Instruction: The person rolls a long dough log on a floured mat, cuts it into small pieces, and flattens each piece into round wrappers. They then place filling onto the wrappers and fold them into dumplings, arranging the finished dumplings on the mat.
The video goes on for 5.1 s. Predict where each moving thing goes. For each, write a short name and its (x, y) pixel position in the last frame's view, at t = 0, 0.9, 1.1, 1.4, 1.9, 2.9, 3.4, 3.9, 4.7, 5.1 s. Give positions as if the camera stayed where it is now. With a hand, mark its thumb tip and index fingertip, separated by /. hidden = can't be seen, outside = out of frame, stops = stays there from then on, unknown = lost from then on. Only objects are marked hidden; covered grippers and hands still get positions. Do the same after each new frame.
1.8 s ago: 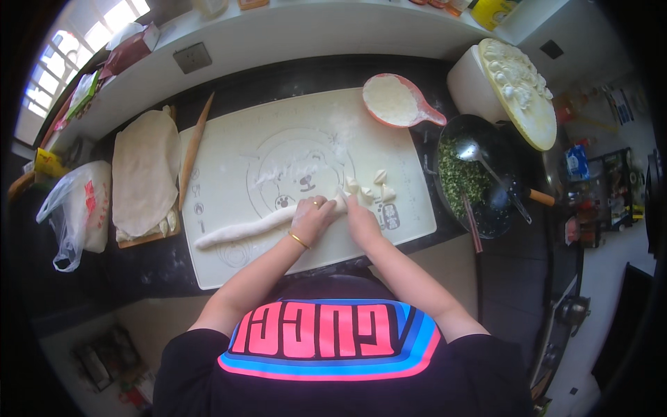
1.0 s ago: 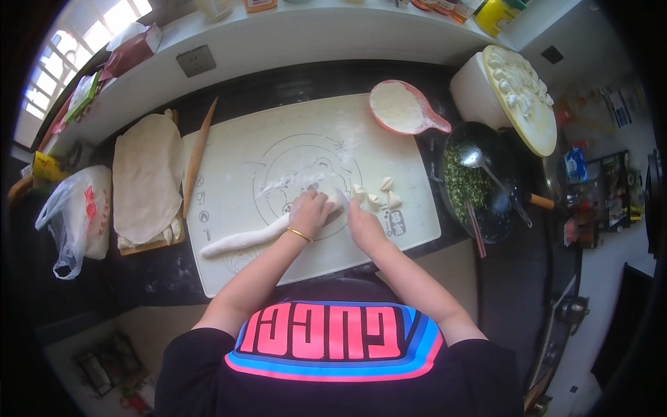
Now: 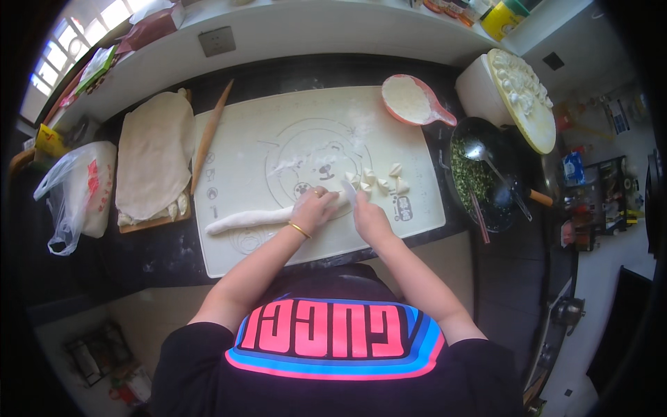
long white dough log: (279, 216) (275, 213) (274, 213) (274, 215) (274, 218) (265, 216) (264, 215) (263, 218) stops
translucent plastic dough scraper: (349, 193) (340, 180) (335, 182) (332, 185) (342, 175) (332, 186) (317, 186) (317, 188) (318, 200) (313, 197)
left hand: (333, 209)/(336, 196) (323, 189)/(318, 186) (323, 189)/(318, 187) (323, 192)/(318, 189) (317, 215)/(314, 200) (310, 204)/(306, 194) (309, 193)/(305, 192) (305, 209)/(300, 197) (304, 221)/(304, 209) (300, 215)/(297, 206)
right hand: (359, 208)/(360, 201) (348, 193)/(351, 188) (345, 195)/(347, 190) (343, 195)/(342, 189) (347, 188)/(350, 184) (340, 196)/(342, 190) (328, 194)/(330, 191) (326, 195)/(325, 189) (326, 214)/(329, 208) (318, 208)/(321, 201)

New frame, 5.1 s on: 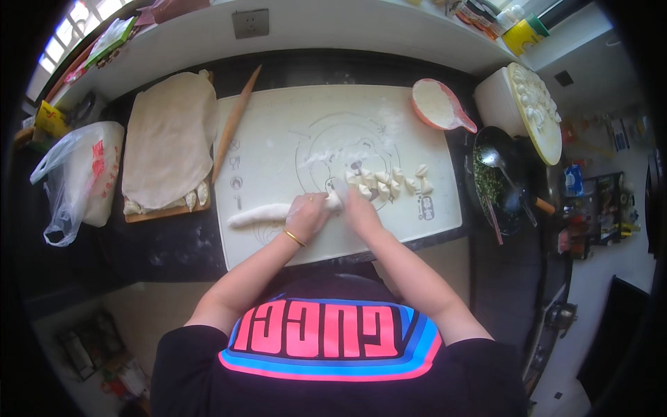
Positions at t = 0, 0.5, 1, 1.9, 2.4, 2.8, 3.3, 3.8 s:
long white dough log: (286, 212) (279, 209) (279, 211) (277, 217) (274, 212) (272, 211) (272, 216) (272, 222)
translucent plastic dough scraper: (341, 192) (331, 186) (324, 185) (330, 200) (325, 183) (310, 189) (307, 188) (312, 195)
left hand: (329, 210)/(326, 200) (325, 193)/(316, 191) (322, 207)/(312, 197) (314, 217)/(315, 211) (306, 204)/(302, 197) (305, 197)/(299, 197) (294, 216)/(287, 204) (300, 216)/(297, 206)
right hand: (346, 204)/(349, 197) (345, 201)/(343, 192) (338, 200)/(336, 190) (337, 212)/(340, 206) (333, 195)/(336, 189) (324, 199)/(326, 193) (320, 198)/(320, 191) (321, 206)/(325, 200)

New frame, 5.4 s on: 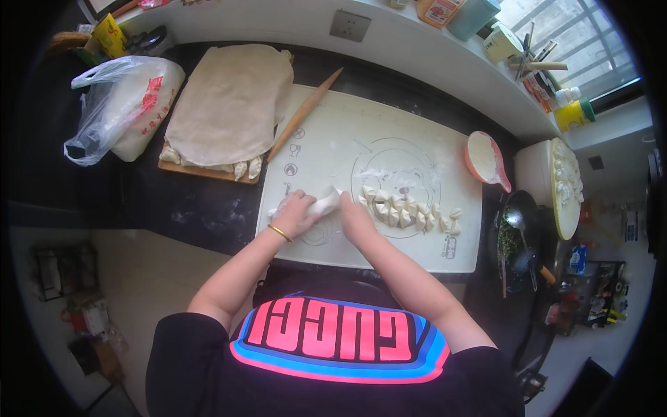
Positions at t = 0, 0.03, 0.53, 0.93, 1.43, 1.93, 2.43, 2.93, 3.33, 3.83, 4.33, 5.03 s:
translucent plastic dough scraper: (337, 194) (337, 193) (345, 201) (339, 205) (345, 188) (335, 191) (329, 190) (333, 203) (333, 205) (338, 190) (328, 198) (324, 191)
left hand: (318, 215)/(314, 203) (318, 216)/(314, 203) (326, 220)/(326, 208) (327, 222)/(326, 210) (318, 199)/(314, 192) (324, 200)/(320, 197) (316, 211)/(309, 202) (322, 220)/(318, 209) (323, 222)/(319, 209) (318, 210)/(316, 202) (315, 206)/(314, 199) (319, 217)/(318, 206)
right hand: (346, 207)/(347, 200) (346, 206)/(347, 200) (351, 215)/(356, 209) (348, 217)/(349, 210) (353, 201)/(357, 195) (347, 204)/(346, 196) (338, 205)/(338, 198) (345, 217)/(347, 213) (343, 217)/(343, 210) (345, 202)/(348, 196) (336, 208)/(338, 205) (335, 200)/(336, 192)

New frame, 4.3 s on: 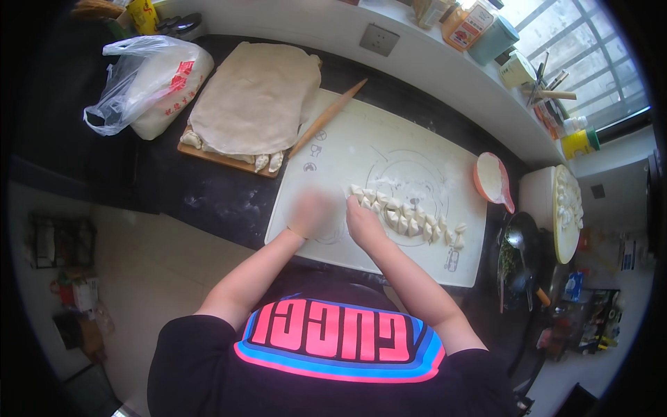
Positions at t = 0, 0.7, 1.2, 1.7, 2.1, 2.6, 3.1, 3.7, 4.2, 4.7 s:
translucent plastic dough scraper: (343, 200) (338, 193) (340, 209) (337, 214) (344, 205) (332, 208) (328, 209) (335, 205) (329, 213) (327, 207)
left hand: (327, 208)/(327, 201) (330, 219)/(331, 208) (322, 221)/(326, 215) (323, 224)/(327, 215) (319, 218)/(319, 207) (318, 213)/(314, 203) (317, 215)/(315, 204) (315, 218)/(314, 211) (317, 219)/(313, 216) (310, 213)/(307, 209)
right hand: (349, 210)/(352, 208) (348, 204)/(350, 196) (346, 225)/(351, 218) (344, 225)/(345, 216) (346, 218)/(352, 212) (336, 220)/(340, 214) (333, 220)/(334, 211) (339, 217)/(343, 209) (333, 228)/(334, 220) (332, 222)/(335, 212)

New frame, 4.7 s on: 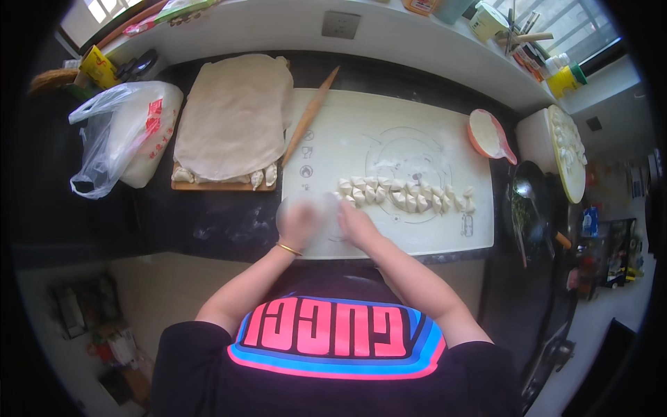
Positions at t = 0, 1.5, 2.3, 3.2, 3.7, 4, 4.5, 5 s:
bunch of small dough pieces: (405, 195) (397, 195) (400, 184) (389, 174) (389, 168) (392, 162) (393, 154) (399, 154)
left hand: (317, 214)/(313, 211) (340, 202)/(333, 177) (355, 194)/(351, 165) (325, 187)/(319, 166) (326, 187)/(321, 166) (327, 188)/(323, 166) (372, 154)/(363, 126) (375, 186)/(369, 156)
right hand: (341, 217)/(342, 206) (442, 196)/(445, 186) (470, 129)/(468, 127) (372, 164)/(376, 137) (391, 168)/(404, 143) (383, 190)/(399, 161) (472, 138)/(480, 131) (444, 145)/(441, 140)

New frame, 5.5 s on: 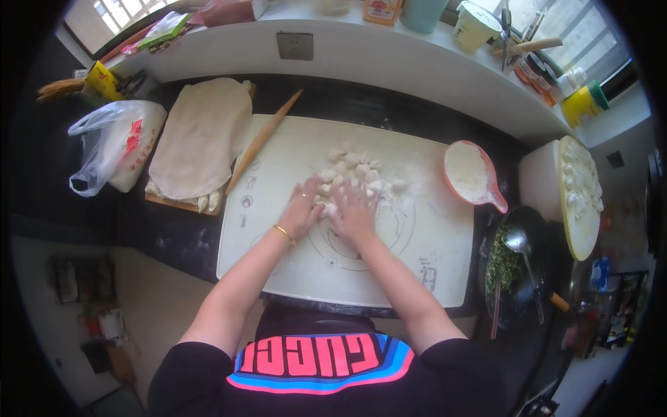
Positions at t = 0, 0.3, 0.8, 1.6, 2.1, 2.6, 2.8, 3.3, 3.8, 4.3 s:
bunch of small dough pieces: (350, 182) (348, 181) (354, 179) (333, 193) (329, 177) (328, 175) (321, 178) (356, 185) (358, 199) (342, 180)
left hand: (323, 206)/(313, 176) (305, 212)/(289, 180) (342, 181)/(348, 156) (318, 225)/(328, 183) (356, 204)/(361, 172) (329, 217)/(344, 199) (309, 217)/(296, 185) (346, 194)/(333, 158) (356, 184)/(354, 158) (300, 202)/(280, 172)
right hand: (334, 213)/(341, 185) (325, 219)/(328, 191) (363, 185)/(375, 164) (342, 201)/(351, 176) (449, 177)/(451, 170) (397, 192)/(406, 172) (343, 220)/(346, 191) (377, 196)/(388, 172) (370, 228)/(374, 198) (327, 223)/(331, 193)

